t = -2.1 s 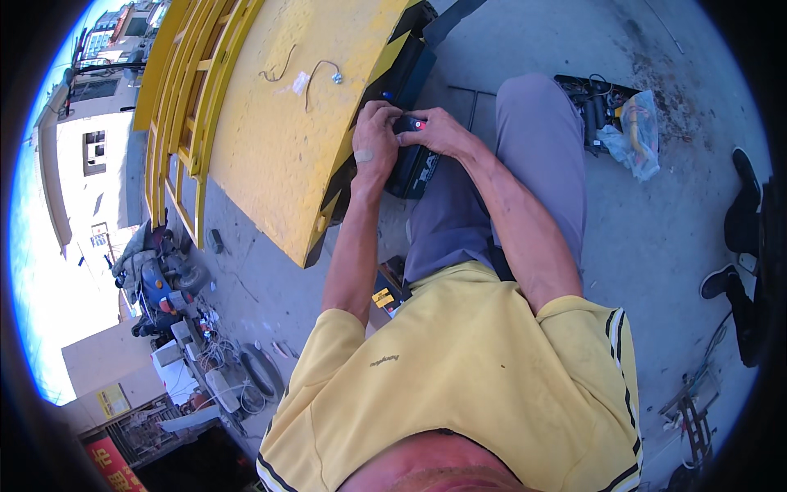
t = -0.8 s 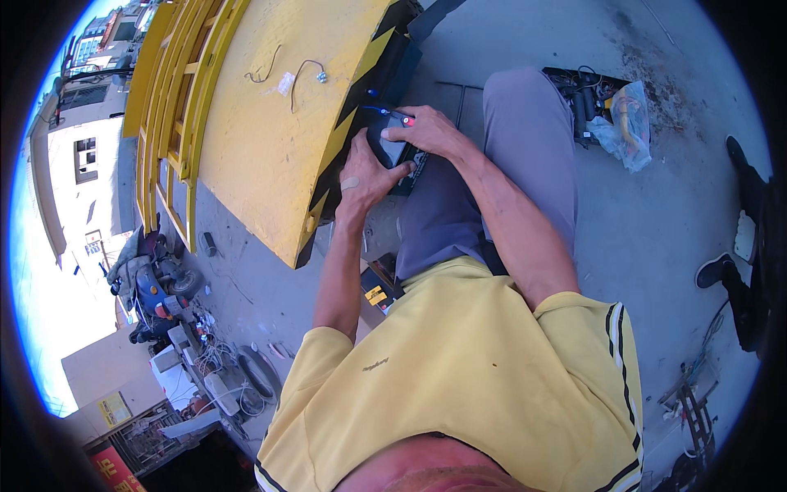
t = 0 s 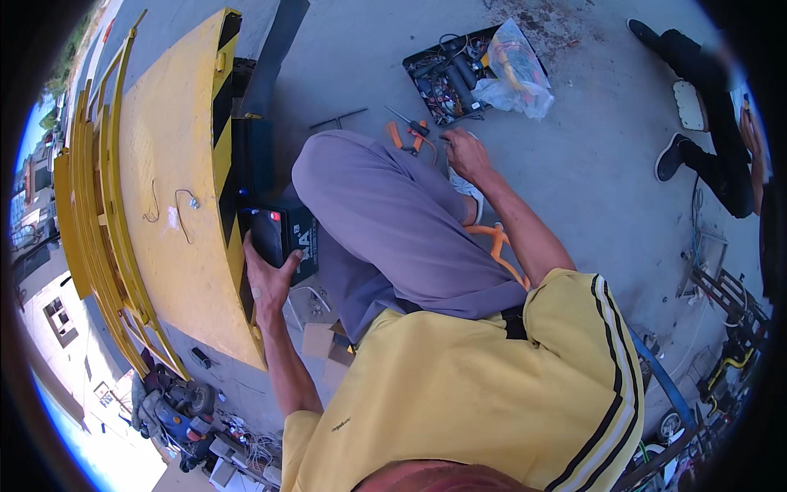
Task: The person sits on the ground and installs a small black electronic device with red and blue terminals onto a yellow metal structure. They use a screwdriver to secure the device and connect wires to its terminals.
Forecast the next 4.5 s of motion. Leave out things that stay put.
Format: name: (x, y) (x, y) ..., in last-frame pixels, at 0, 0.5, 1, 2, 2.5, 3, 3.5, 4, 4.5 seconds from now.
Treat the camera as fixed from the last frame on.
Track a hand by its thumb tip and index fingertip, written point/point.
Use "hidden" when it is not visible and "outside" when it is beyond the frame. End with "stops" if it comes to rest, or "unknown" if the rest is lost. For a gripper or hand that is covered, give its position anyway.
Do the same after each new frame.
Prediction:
black battery with red and blue terminals: (283, 239) (292, 225) (291, 209) (288, 206) (287, 208) (290, 205) (295, 199) (290, 199) (288, 201)
black-handled screwdriver: (412, 124) (404, 126) (234, 162) (208, 216) (209, 227) (210, 229) (214, 216) (207, 224) (208, 225)
left hand: (300, 252)/(250, 230) (311, 246)/(256, 224) (311, 233)/(257, 216) (315, 231)/(259, 216) (313, 237)/(260, 206) (317, 225)/(258, 191) (319, 219)/(265, 186) (318, 220)/(262, 192) (316, 223)/(259, 197)
right hand: (449, 146)/(442, 136) (417, 132)/(417, 123) (248, 133)/(253, 115) (217, 202)/(214, 186) (215, 212)/(211, 198) (221, 208)/(212, 195) (231, 194)/(224, 175) (225, 206)/(221, 185) (227, 205)/(218, 188)

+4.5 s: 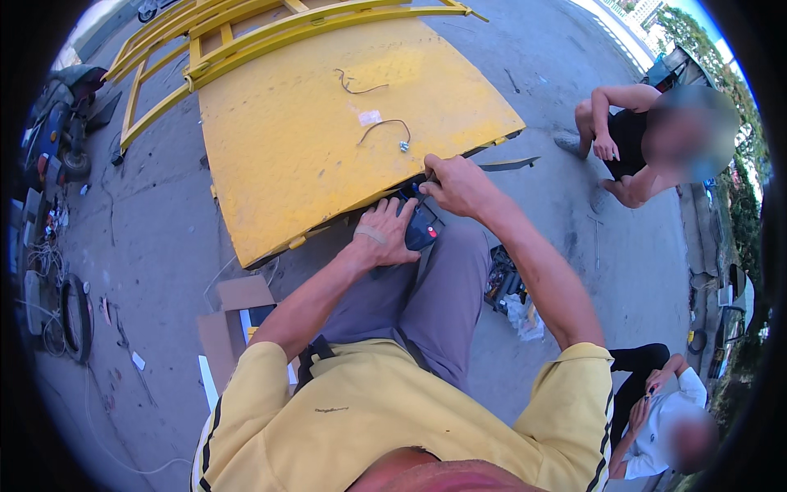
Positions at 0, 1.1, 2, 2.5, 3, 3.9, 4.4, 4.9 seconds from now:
left hand: (413, 255)/(411, 201) (414, 253)/(400, 217) (413, 245)/(397, 209) (413, 250)/(398, 215) stops
right hand: (425, 186)/(434, 174) (438, 183)/(438, 182) (426, 185)/(426, 180) (432, 184)/(430, 180) (418, 187)/(423, 187) (417, 188)/(421, 190) (420, 186)/(425, 187) (424, 185)/(427, 183)

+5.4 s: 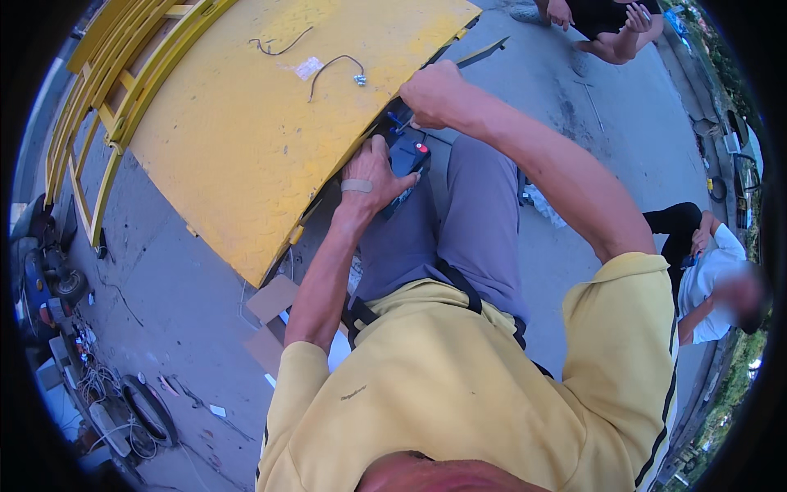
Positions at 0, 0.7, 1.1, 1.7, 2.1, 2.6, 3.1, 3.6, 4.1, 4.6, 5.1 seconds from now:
black battery with red and blue terminals: (406, 157) (407, 166) (394, 171) (392, 177) (378, 158) (375, 155) (365, 159) (356, 162) (350, 160) (351, 159) (341, 156)
black-handled screwdriver: (408, 121) (416, 123) (416, 140) (420, 147) (412, 140) (413, 137) (409, 136) (405, 135) (397, 132) (391, 136) (386, 133)
left hand: (411, 176)/(382, 152) (413, 182)/(398, 119) (409, 182)/(383, 132) (395, 201)/(372, 146) (381, 190)/(366, 139) (382, 187)/(373, 140) (395, 208)/(379, 182) (351, 178)/(344, 176) (323, 171)/(324, 169) (329, 166)/(332, 163) (312, 165)/(320, 157)
right hand: (419, 107)/(424, 97) (410, 136)/(401, 130) (400, 138)/(406, 159) (396, 151)/(404, 167) (387, 146)/(394, 156) (391, 144)/(390, 144) (378, 137)/(389, 138) (375, 136)/(385, 134) (368, 138)/(376, 131) (360, 146)/(368, 142) (356, 145)/(365, 139)

